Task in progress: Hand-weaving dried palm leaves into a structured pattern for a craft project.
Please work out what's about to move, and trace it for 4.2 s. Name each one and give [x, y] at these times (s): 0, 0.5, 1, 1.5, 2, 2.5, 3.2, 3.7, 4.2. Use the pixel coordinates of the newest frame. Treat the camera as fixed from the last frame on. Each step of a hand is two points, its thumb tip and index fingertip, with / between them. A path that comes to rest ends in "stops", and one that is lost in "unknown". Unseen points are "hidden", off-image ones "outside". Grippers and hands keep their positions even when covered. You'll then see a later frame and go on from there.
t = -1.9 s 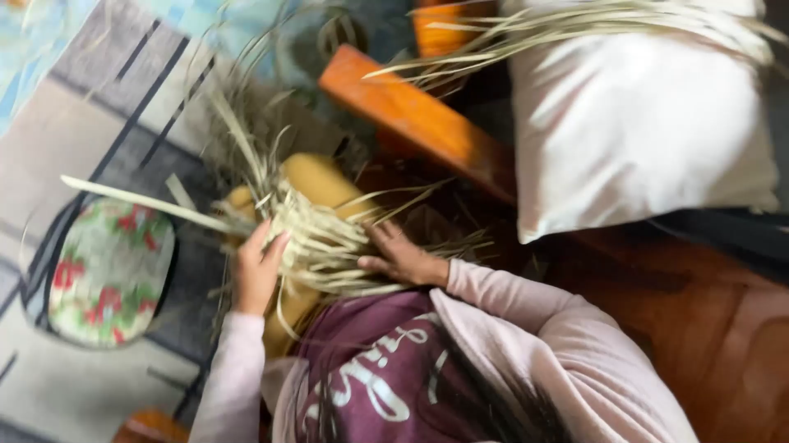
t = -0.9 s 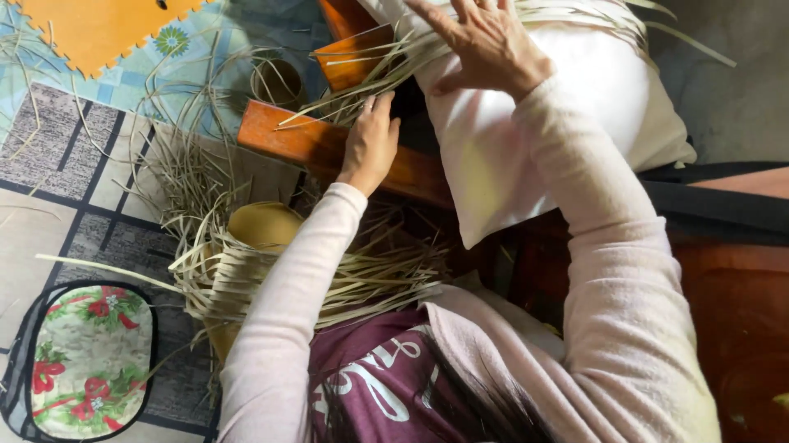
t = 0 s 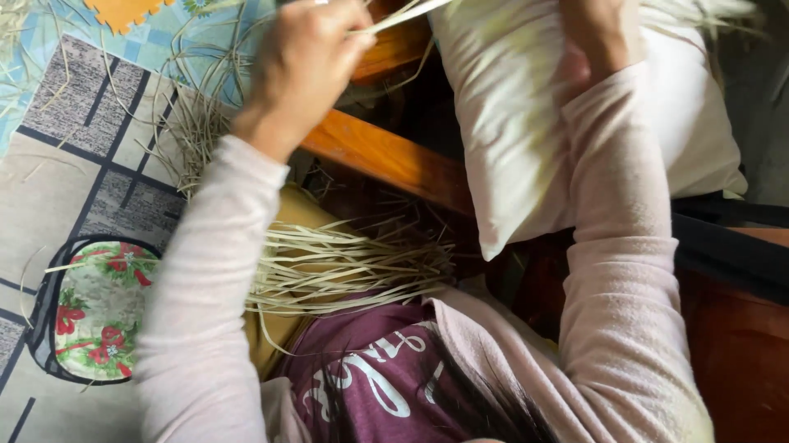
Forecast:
partly woven palm leaf piece: [269, 265] [269, 265] [269, 265] [269, 265] [231, 275] [224, 294] stops
single dried palm leaf strip: [401, 15] [223, 107] [19, 212] [193, 254] [138, 320] [180, 361] [231, 308] [216, 295] [117, 407]

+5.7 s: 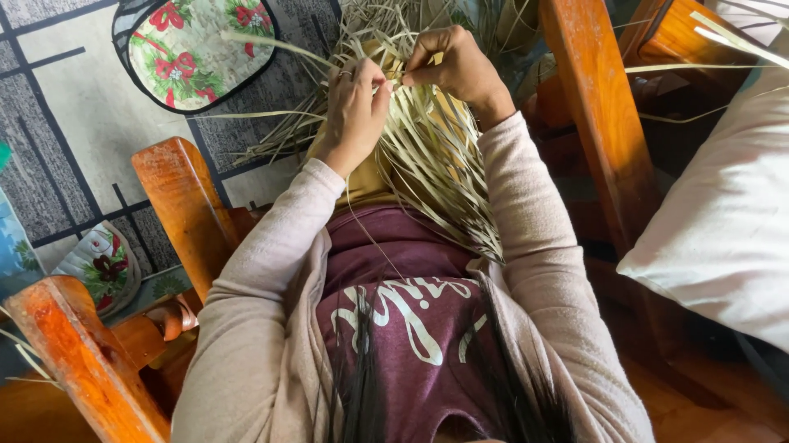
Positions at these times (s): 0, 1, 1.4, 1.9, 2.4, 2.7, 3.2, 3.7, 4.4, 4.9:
partly woven palm leaf piece: [401, 101] [415, 102] [415, 101] [420, 110] [406, 113] [403, 114] [412, 116] [427, 123] [430, 116] [416, 111]
single dried palm leaf strip: [345, 70] [394, 84] [394, 82] hidden hidden hidden hidden hidden hidden hidden
left hand: [385, 80]/[379, 86] [400, 89]/[400, 94] [397, 82]/[395, 93] [402, 94]/[398, 98] [393, 88]/[397, 91] [394, 90]/[401, 93] [402, 89]/[397, 94] [435, 103]/[412, 100] [425, 102]/[419, 103] [412, 84]/[397, 101]
right hand: [399, 81]/[410, 75] [415, 65]/[410, 60] [414, 74]/[414, 74] [391, 79]/[401, 85] [417, 114]/[431, 106] [414, 122]/[412, 103] [417, 109]/[423, 105] [424, 90]/[453, 102] [421, 84]/[430, 83] [424, 97]/[434, 102]

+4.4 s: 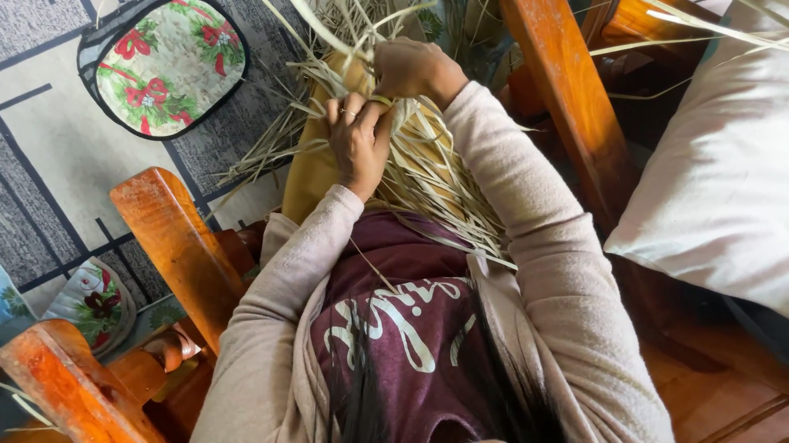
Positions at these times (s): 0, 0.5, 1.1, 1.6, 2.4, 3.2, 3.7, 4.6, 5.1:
left hand: [392, 109]/[386, 111] [378, 92]/[366, 110] [381, 88]/[376, 99] [405, 105]/[390, 109] [395, 95]/[385, 100] [391, 91]/[390, 99] [395, 87]/[376, 115] [412, 95]/[397, 105] [407, 98]/[391, 99]
right hand: [388, 90]/[395, 89] [391, 104]/[400, 108] [449, 60]/[458, 67] [399, 94]/[421, 107] [374, 81]/[392, 88] [400, 122]/[417, 125] [411, 99]/[420, 102] [393, 78]/[415, 84] [392, 69]/[390, 67]

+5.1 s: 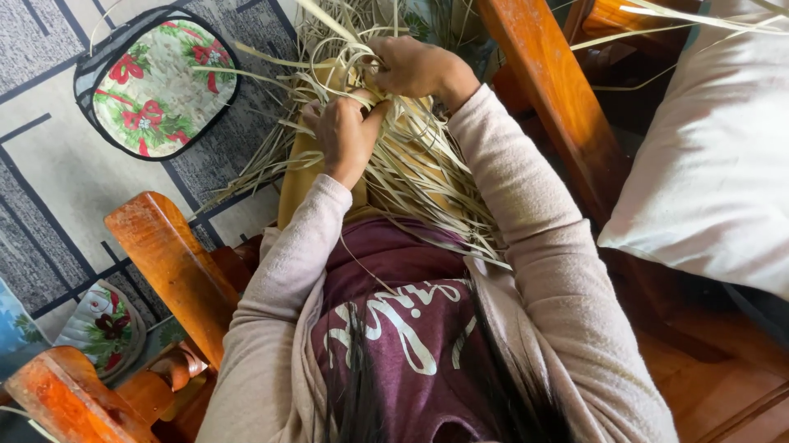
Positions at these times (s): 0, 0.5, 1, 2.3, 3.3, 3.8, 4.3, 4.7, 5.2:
partly woven palm leaf piece: [394, 121] [389, 122] [380, 125] [394, 119] [390, 119] [385, 118] [369, 130] [353, 132] [376, 134]
left hand: [391, 103]/[376, 106] [386, 95]/[363, 114] [374, 88]/[363, 104] [392, 99]/[363, 115] [382, 94]/[365, 86] [378, 80]/[376, 87] [235, 14]/[242, 32] [190, 124]/[264, 115] [340, 147]/[338, 148]
right hand: [373, 76]/[372, 75] [359, 76]/[380, 72] [384, 105]/[388, 94] [401, 88]/[397, 77] [422, 83]/outside [375, 130]/[405, 68] [406, 145]/[414, 119] [433, 94]/[427, 77] [436, 122]/[437, 108]

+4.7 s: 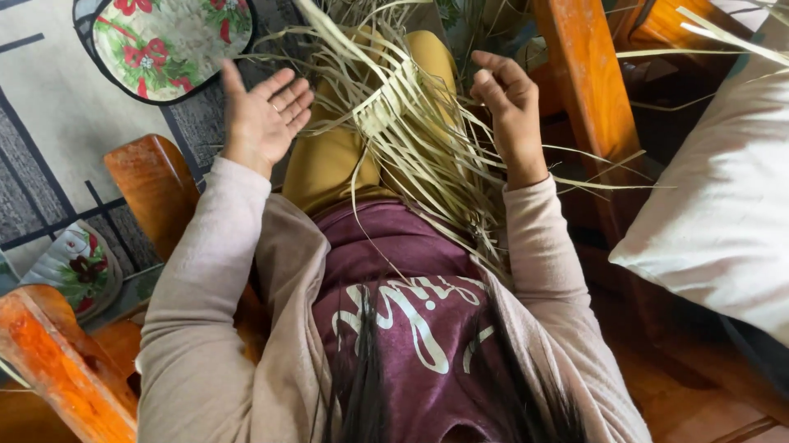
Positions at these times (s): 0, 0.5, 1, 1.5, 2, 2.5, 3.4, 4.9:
partly woven palm leaf piece: [387, 103] [404, 111] [402, 116] [384, 115] [384, 112] [395, 116] [376, 135] [401, 125]
left hand: [216, 65]/[292, 70] [371, 117]/[370, 118] [397, 57]/[404, 65] [311, 91]/[297, 88] [388, 88]/[377, 75] [349, 5]/[360, 14] [364, 124]/[359, 127] [368, 112]/[368, 114]
right hand: [479, 76]/[475, 58] [469, 108]/[471, 94] [464, 118]/[454, 125] [468, 70]/[466, 62] [391, 83]/[398, 96] [398, 74]/[425, 93] [346, 96]/[374, 114] [409, 98]/[421, 62]

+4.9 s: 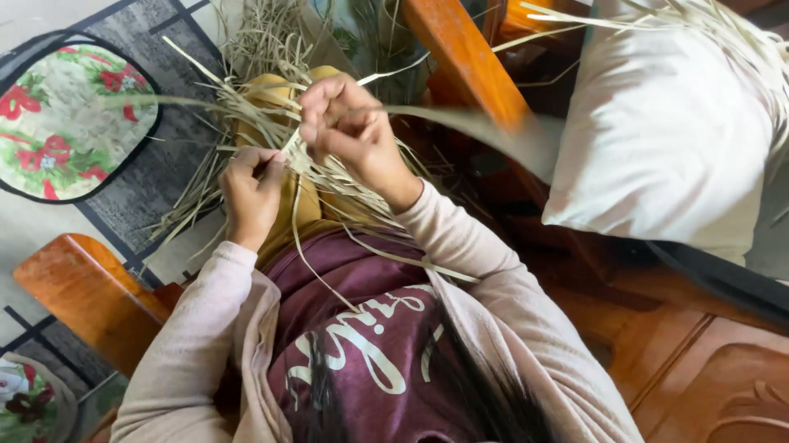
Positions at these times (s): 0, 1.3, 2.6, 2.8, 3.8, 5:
partly woven palm leaf piece: [308, 160] [294, 168] [296, 163] [298, 170] [287, 168] [298, 170]
left hand: [279, 156]/[279, 158] [297, 161]/[300, 162] [284, 150]/[278, 164] [294, 155]/[283, 174] [272, 143]/[273, 132] [283, 140]/[279, 149]
right hand: [301, 135]/[302, 100] [252, 137]/[266, 138] [298, 172]/[297, 160] [285, 153]/[291, 158] [282, 158]/[292, 155] [291, 158]/[296, 162]

